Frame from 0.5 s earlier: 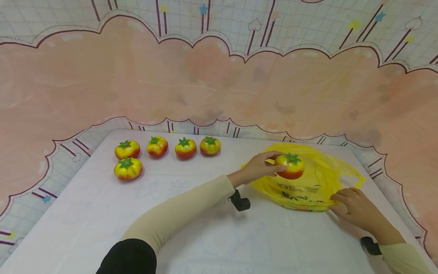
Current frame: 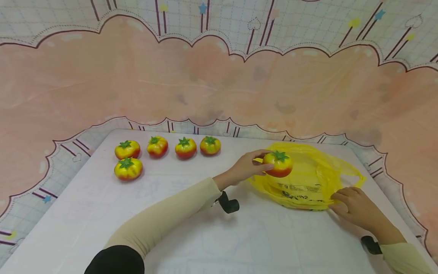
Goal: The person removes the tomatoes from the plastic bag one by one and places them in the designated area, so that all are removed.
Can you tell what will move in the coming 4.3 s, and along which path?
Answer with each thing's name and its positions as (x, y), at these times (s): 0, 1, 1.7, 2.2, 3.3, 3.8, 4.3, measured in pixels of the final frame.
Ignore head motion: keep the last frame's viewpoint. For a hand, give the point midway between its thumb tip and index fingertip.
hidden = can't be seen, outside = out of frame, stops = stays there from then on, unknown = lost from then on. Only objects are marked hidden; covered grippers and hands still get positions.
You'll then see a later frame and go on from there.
red and yellow tomato: (278, 164) (245, 158) (219, 155) (214, 156) (213, 160) stops
left hand: (268, 160) (235, 154) (209, 153) (204, 155) stops

